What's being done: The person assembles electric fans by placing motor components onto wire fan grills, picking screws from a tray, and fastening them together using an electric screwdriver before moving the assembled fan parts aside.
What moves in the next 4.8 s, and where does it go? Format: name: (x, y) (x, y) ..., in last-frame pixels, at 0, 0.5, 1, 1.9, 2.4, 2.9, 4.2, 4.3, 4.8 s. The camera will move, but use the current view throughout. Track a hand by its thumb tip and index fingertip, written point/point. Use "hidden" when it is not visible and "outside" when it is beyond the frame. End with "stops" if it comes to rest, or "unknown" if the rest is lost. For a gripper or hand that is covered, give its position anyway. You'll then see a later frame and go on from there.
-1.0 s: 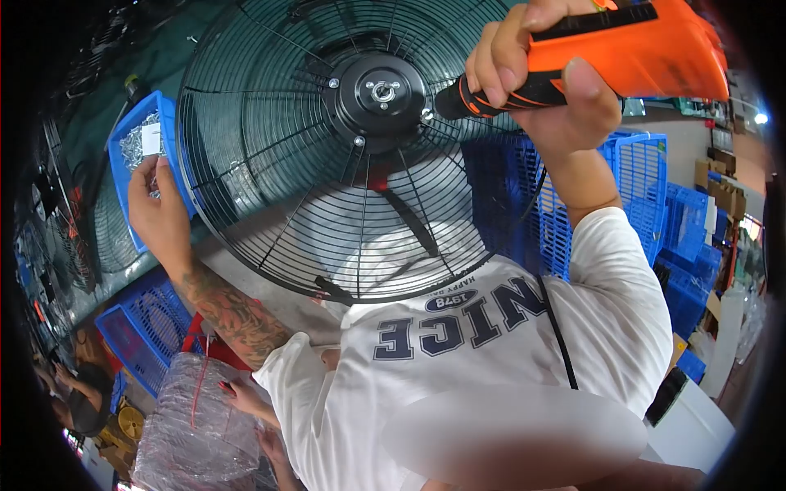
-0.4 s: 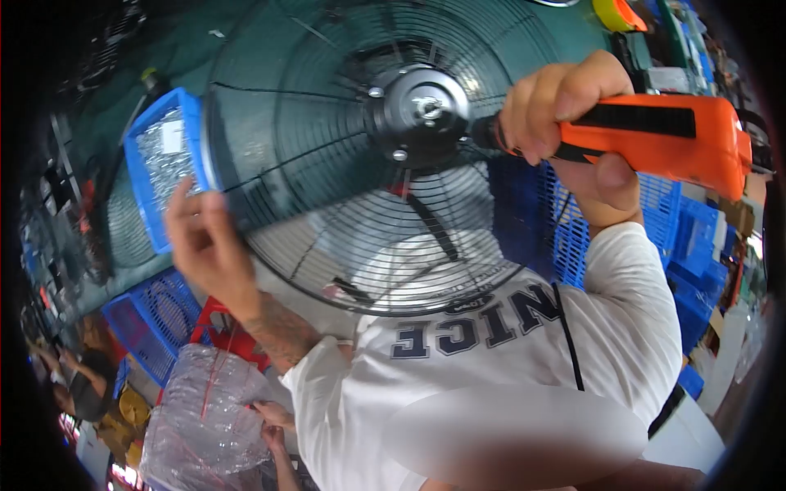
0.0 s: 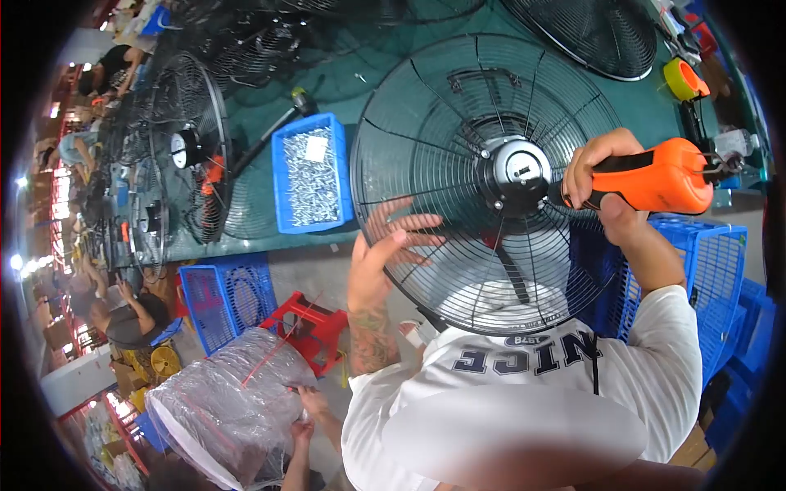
black wire fan grill with motor: (510, 178) (404, 111) (222, 24) (267, 40) stops
orange and black electric screwdriver: (632, 182) (689, 138) (652, 137) (654, 151) stops
left hand: (400, 231)/(409, 199) (270, 243)/(285, 197) (149, 127)/(164, 105) (187, 136)/(190, 129) (189, 142)/(165, 152) (497, 315)/(495, 308) (484, 315)/(480, 308) (485, 309)/(482, 304) (452, 287)/(451, 286)
right hand: (617, 205)/(596, 161) (711, 150)/(688, 131) (666, 138)/(650, 135) (649, 138)/(626, 137) (645, 145)/(626, 145) (535, 300)/(535, 303) (509, 311)/(508, 299) (509, 307)/(507, 297) (512, 279)/(507, 272)

